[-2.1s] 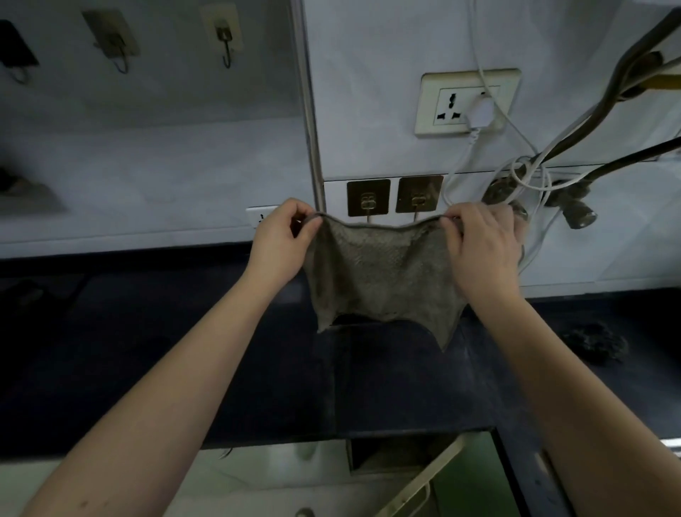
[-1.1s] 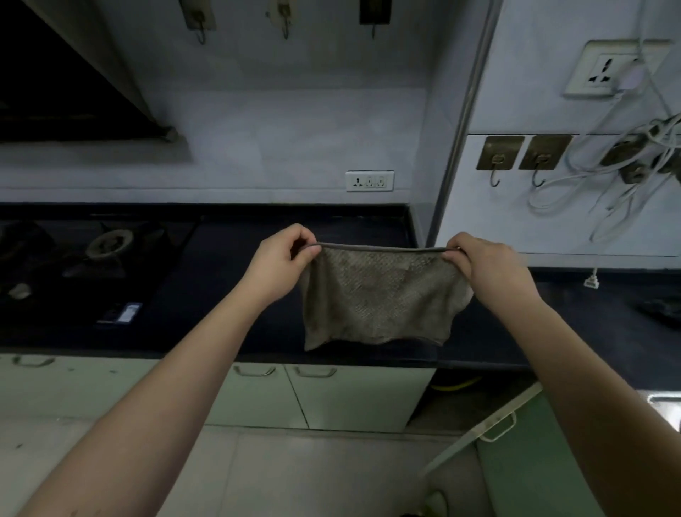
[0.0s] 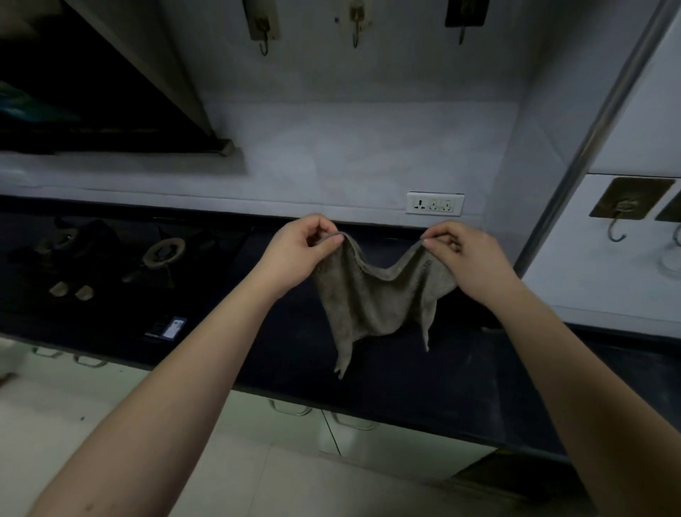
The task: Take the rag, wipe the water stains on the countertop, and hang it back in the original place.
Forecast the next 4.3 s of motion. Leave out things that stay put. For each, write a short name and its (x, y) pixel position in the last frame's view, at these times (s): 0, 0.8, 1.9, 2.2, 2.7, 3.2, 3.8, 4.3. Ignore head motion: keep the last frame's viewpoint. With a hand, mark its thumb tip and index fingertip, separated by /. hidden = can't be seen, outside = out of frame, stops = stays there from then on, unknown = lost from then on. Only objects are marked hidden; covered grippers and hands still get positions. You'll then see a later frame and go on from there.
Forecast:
gray rag: (383, 298) (291, 235) (301, 231) (295, 253) (303, 257) (317, 261) (325, 270) (321, 265)
left hand: (340, 238)/(338, 240) (268, 181)/(265, 181) (258, 215)/(257, 215) (252, 250)/(251, 249) (260, 244)/(262, 242) (282, 233)/(283, 233) (291, 242)/(294, 236) (286, 239)/(288, 236)
right hand: (424, 243)/(421, 239) (338, 199)/(335, 187) (344, 226)/(346, 228) (335, 265)/(336, 268) (348, 257)/(347, 254) (363, 245)/(361, 246) (369, 257)/(371, 250) (362, 255)/(367, 252)

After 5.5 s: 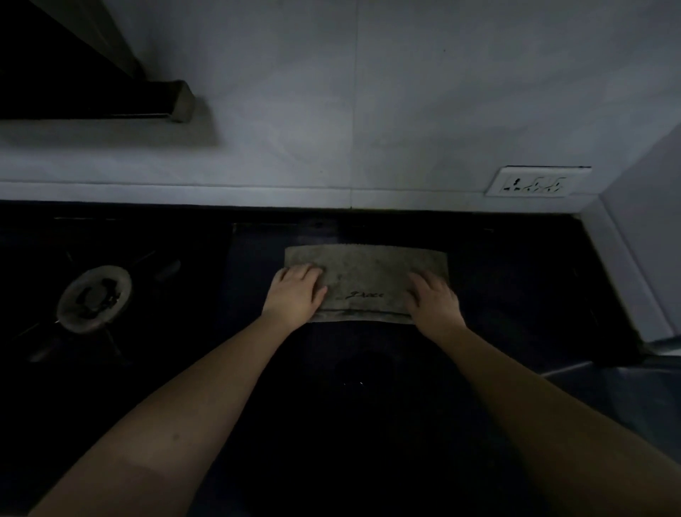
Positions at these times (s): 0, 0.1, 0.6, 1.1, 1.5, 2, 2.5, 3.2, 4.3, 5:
gray rag: (366, 282) (366, 283) (366, 296) (365, 323) (363, 344) (364, 364) (361, 383) (357, 408) (365, 438) (428, 445)
left hand: (325, 284)/(319, 270) (331, 286)/(318, 261) (331, 311)/(315, 279) (327, 338)/(312, 302) (324, 359)/(309, 321) (322, 380)/(307, 339) (319, 400)/(304, 356) (312, 425)/(298, 379) (322, 464)/(299, 418) (385, 468)/(361, 420)
right hand: (408, 293)/(411, 271) (394, 291)/(401, 268) (386, 316)/(402, 285) (386, 345)/(403, 310) (386, 368)/(403, 330) (387, 390)/(404, 350) (387, 411)/(405, 368) (383, 439)/(403, 394) (400, 465)/(409, 411) (466, 476)/(475, 422)

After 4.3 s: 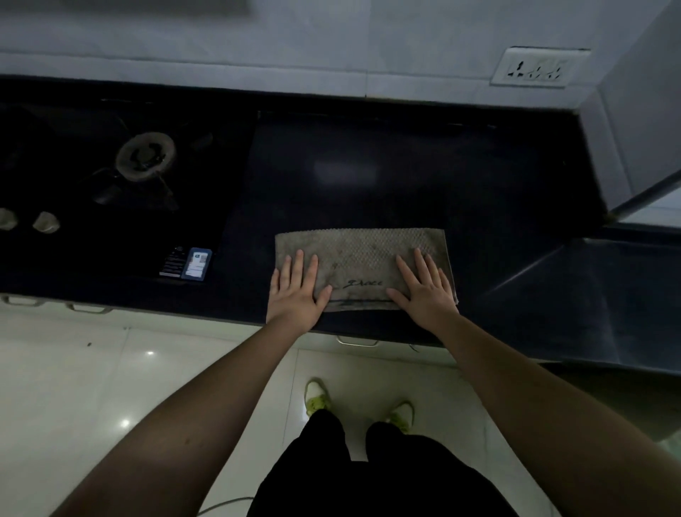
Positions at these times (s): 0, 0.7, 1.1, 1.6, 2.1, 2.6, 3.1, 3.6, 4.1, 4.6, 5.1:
gray rag: (363, 270) (412, 276) (404, 283) (379, 281) (363, 278) (325, 278) (319, 271) (319, 270) (404, 282) (448, 269) (462, 209)
left hand: (328, 284)/(311, 253) (377, 289)/(361, 257) (362, 289)/(354, 255) (325, 288)/(322, 257) (326, 282)/(323, 263) (301, 254)/(292, 259) (272, 250)/(276, 253) (307, 277)/(306, 255) (392, 292)/(393, 260) (448, 282)/(443, 243) (458, 212)/(454, 188)
right hand: (389, 288)/(400, 254) (440, 297)/(453, 264) (423, 304)/(444, 277) (454, 257)/(465, 240) (397, 249)/(398, 243) (297, 229)/(294, 223) (319, 273)/(326, 267) (318, 278)/(331, 251) (402, 295)/(420, 268) (446, 280)/(461, 252) (460, 216)/(471, 190)

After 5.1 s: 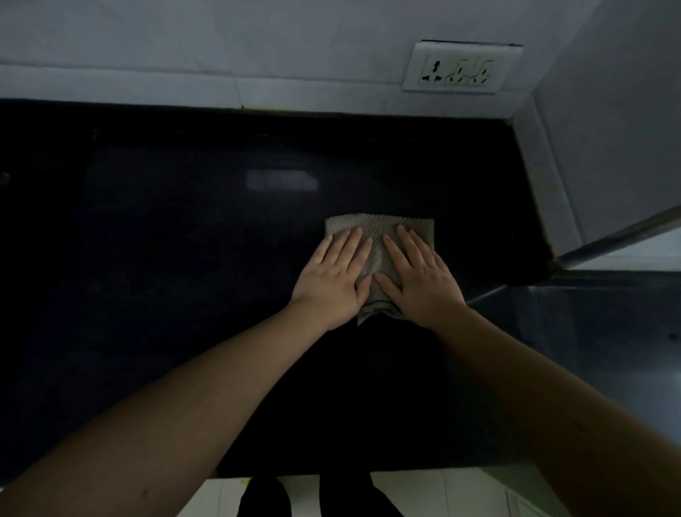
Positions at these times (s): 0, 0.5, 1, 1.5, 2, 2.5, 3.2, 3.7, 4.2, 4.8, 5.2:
gray rag: (379, 262) (381, 208) (381, 191) (371, 326) (261, 387) (210, 402) (195, 428) (239, 418) (236, 444) (145, 513) (184, 477)
left hand: (371, 272)/(367, 233) (373, 215)/(370, 182) (373, 198)/(368, 166) (358, 345)/(349, 302) (242, 410)/(238, 357) (186, 437)/(189, 379) (160, 463)/(148, 433) (181, 465)/(185, 443) (127, 414)/(134, 406) (114, 420)/(146, 409) (111, 436)/(140, 437)
right hand: (377, 273)/(390, 233) (380, 218)/(389, 182) (381, 198)/(391, 168) (370, 347)/(383, 300) (249, 416)/(272, 351) (198, 461)/(216, 411) (240, 423)/(243, 438) (345, 433)/(333, 430) (355, 441)/(361, 424) (161, 499)/(232, 423) (226, 441)/(254, 430)

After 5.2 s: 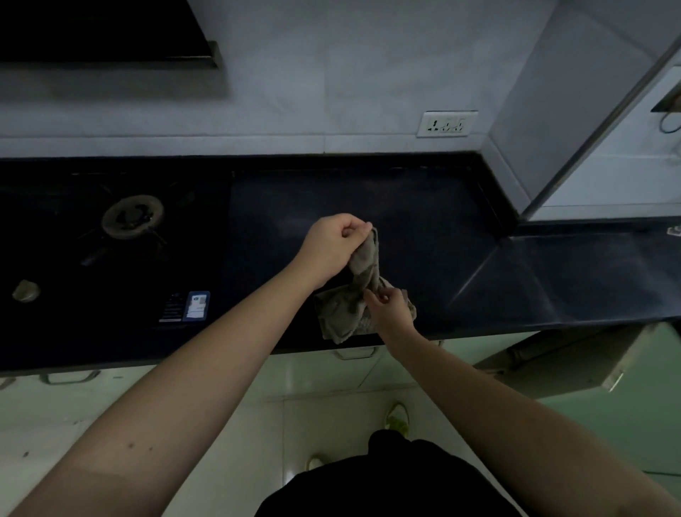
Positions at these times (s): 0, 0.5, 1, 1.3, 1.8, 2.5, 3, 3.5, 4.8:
gray rag: (361, 290) (363, 288) (367, 284) (380, 298) (431, 294) (623, 306) outside outside outside
left hand: (367, 224)/(370, 233) (357, 226)/(363, 235) (333, 219)/(340, 228) (353, 236)/(358, 245) (401, 219)/(402, 237) (607, 240)/(597, 223) outside/(677, 211) outside (677, 107)/outside
right hand: (366, 293)/(374, 298) (349, 297)/(361, 299) (399, 290)/(383, 292) (393, 303)/(404, 301) (490, 292)/(488, 289) outside outside outside outside

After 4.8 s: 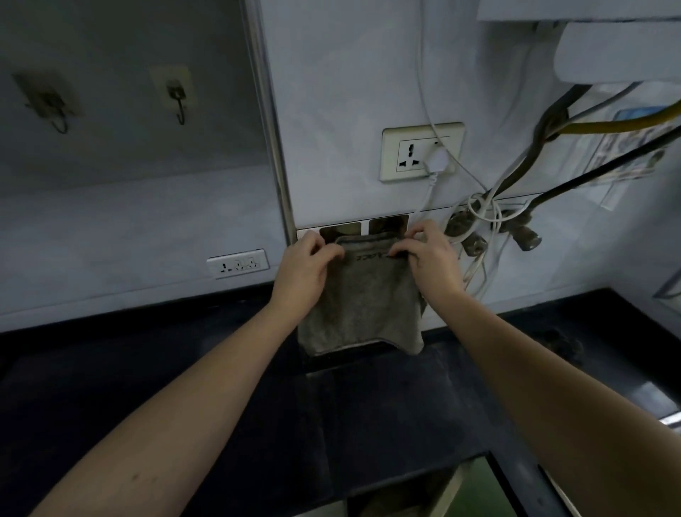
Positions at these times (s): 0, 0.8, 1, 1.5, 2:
gray rag: (364, 296) (369, 309) stops
left hand: (325, 259)/(337, 253) (341, 309)/(340, 291) (352, 314)/(351, 290) (352, 351)/(345, 324) (309, 384)/(296, 352)
right hand: (410, 251)/(396, 252) (395, 309)/(400, 273) (387, 317)/(399, 278) (401, 338)/(410, 313) (356, 378)/(356, 346)

